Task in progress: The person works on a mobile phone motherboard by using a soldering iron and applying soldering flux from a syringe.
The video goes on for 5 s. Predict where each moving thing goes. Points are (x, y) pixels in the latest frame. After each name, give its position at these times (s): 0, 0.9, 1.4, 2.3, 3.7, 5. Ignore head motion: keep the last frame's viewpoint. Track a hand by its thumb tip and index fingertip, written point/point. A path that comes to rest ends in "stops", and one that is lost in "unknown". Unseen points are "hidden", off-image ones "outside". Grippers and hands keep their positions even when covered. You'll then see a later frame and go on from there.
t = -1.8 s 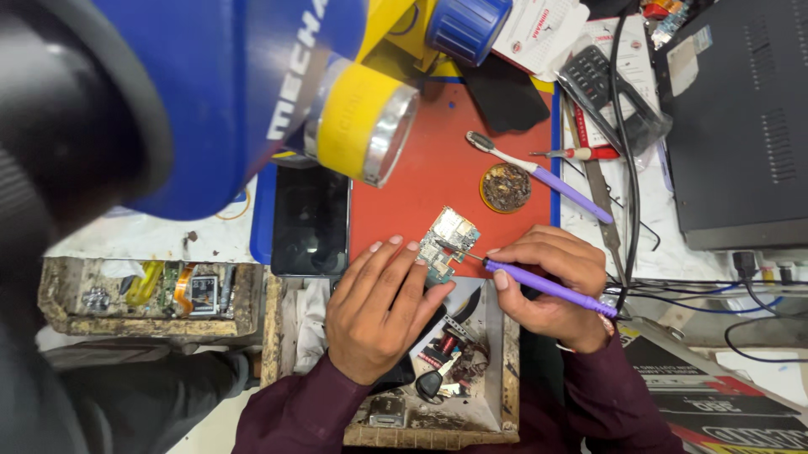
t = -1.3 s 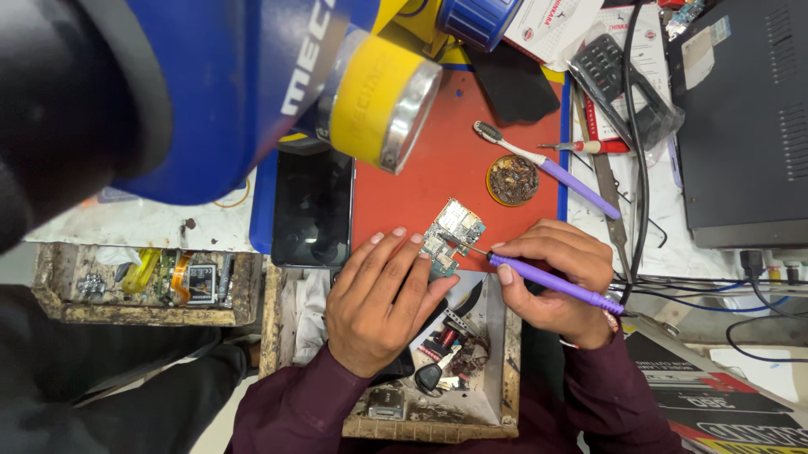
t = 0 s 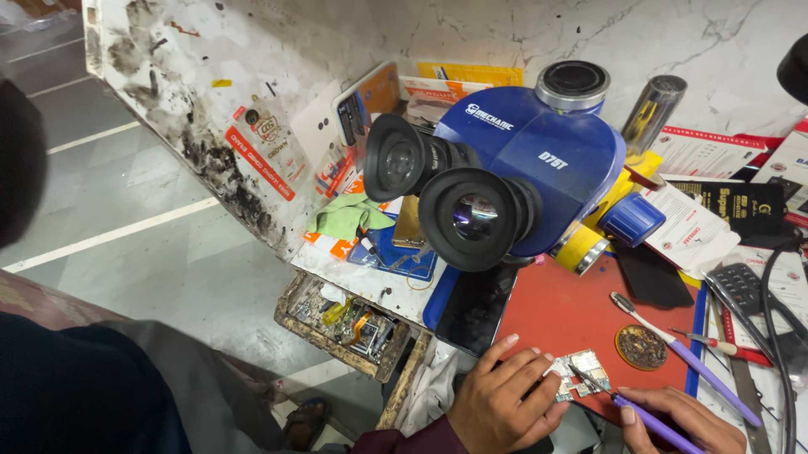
purple soldering iron: (654, 425) (656, 381) (654, 387) (677, 434) (669, 428) (667, 426)
phone motherboard with silver shields: (577, 376) (574, 365) (567, 365) (560, 374) stops
left hand: (562, 407)/(553, 376) (549, 397)/(555, 363) (542, 392)/(549, 364) (532, 400)/(548, 372) (546, 391)/(544, 371) (542, 390)/(542, 368)
right hand: (626, 405)/(624, 390) (634, 374)/(623, 351) (642, 374)/(645, 370) (634, 404)/(636, 390) (626, 403)/(627, 391) (624, 401)/(625, 389)

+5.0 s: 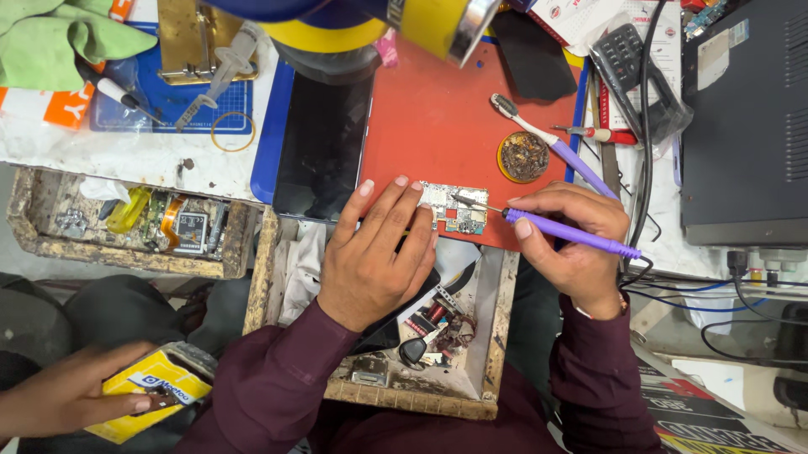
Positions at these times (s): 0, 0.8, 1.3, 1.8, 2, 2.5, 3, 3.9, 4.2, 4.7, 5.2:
purple soldering iron: (561, 231) (562, 230) (561, 230) (561, 228) (563, 229) (564, 230) (570, 225) (581, 224) (585, 224) (586, 231) (585, 232)
right hand: (517, 217)/(518, 203) (517, 218)/(518, 201) (516, 216)/(517, 199) (516, 216)/(516, 199) (518, 216)/(519, 199) (518, 216)/(520, 198) (527, 211)/(527, 194) (542, 213)/(542, 194) (548, 215)/(547, 196) (542, 222)/(541, 208) (536, 221)/(535, 209)

